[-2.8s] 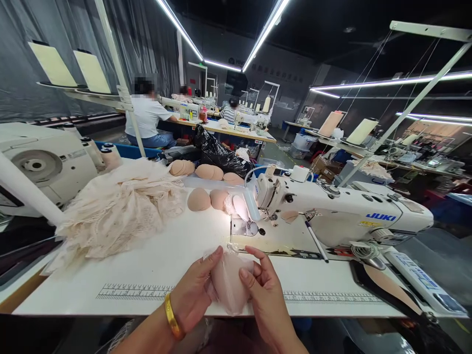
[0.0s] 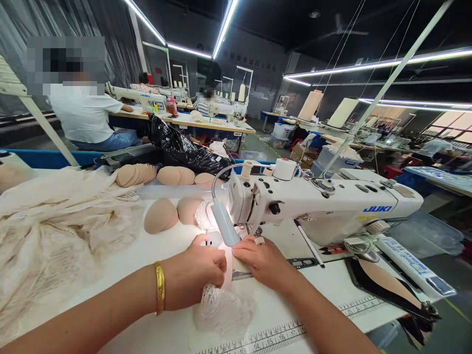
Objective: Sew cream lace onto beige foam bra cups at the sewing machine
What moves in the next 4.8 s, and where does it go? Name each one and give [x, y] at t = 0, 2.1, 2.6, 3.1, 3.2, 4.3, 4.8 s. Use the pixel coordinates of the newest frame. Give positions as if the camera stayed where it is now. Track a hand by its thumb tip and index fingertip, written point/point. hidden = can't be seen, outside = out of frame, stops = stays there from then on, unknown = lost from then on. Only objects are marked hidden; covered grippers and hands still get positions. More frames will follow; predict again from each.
cream lace piece with beige foam cup: [225, 293] [224, 275] [232, 267] [234, 262] [234, 261] [231, 259] [230, 257]
left hand: [210, 291]/[211, 295] [201, 262]/[205, 273] [216, 248]/[215, 261] [220, 251]/[221, 264] [215, 258]/[215, 265] unknown
right hand: [244, 253]/[233, 259] [246, 268]/[241, 281] [253, 254]/[242, 256] [254, 247]/[242, 247] [255, 249]/[241, 248] [248, 252]/[232, 252] [251, 251]/[233, 246]

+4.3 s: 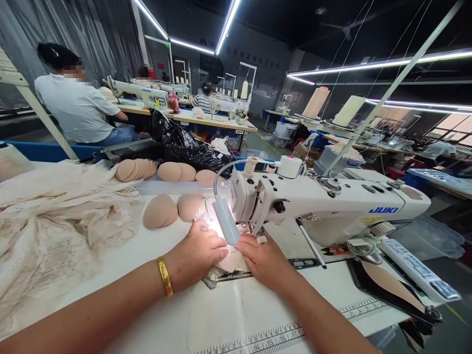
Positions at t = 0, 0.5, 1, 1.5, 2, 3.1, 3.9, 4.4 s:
cream lace piece with beige foam cup: [232, 258] [230, 255] [232, 255] [232, 256] [230, 253] [202, 186] [195, 238] [196, 237]
right hand: [249, 251]/[233, 251] [252, 250]/[233, 244] [251, 240]/[244, 240] [251, 241]/[243, 241] [242, 259]/[238, 267] [242, 253]/[235, 255] [243, 251]/[235, 252] [242, 251]/[234, 249]

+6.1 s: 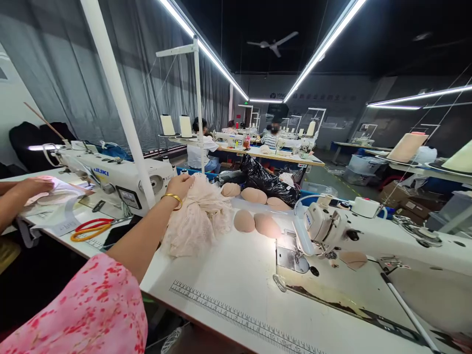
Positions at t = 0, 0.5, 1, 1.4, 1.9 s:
black thread snips: [389, 325] [389, 325] [345, 320] [303, 314] [288, 283]

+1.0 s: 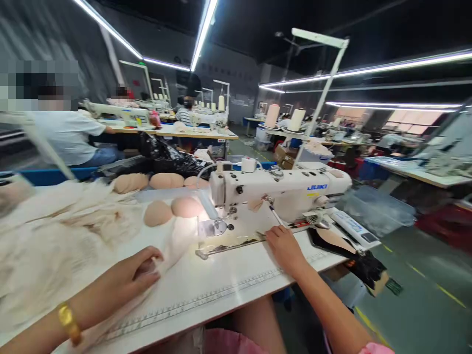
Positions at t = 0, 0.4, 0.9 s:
cream lace bra cup piece: hidden [144, 326] [158, 316]
black thread snips: [244, 257] [209, 286] [197, 264]
right hand: [267, 235]/[264, 241] [202, 289]/[206, 285] [190, 276]/[193, 282]

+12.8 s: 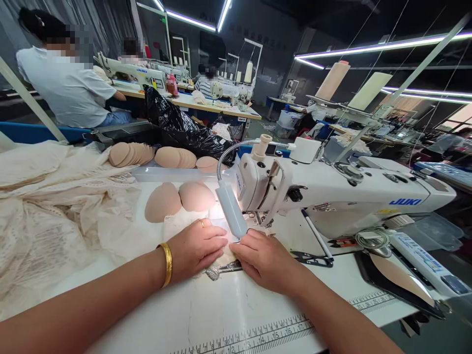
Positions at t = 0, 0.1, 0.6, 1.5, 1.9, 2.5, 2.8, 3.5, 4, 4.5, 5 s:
cream lace bra cup piece: [214, 251] [216, 249] [219, 248] [219, 244] [197, 229] [164, 344] outside outside outside outside [221, 340]
left hand: [221, 247]/[228, 248] [222, 245]/[230, 245] [223, 240]/[229, 242] [224, 237]/[224, 242] [220, 234]/[220, 235] outside outside/[172, 333] [180, 326]/[196, 316] [192, 307]/[206, 316] [205, 338]/[216, 309] outside
right hand: [244, 253]/[238, 259] [244, 251]/[235, 253] [244, 248]/[234, 247] [246, 247]/[239, 251] [244, 247]/[237, 254] outside/[216, 279] outside/[238, 305] outside/[244, 287] outside/[243, 291] outside/[245, 290] [238, 288]/[231, 294]

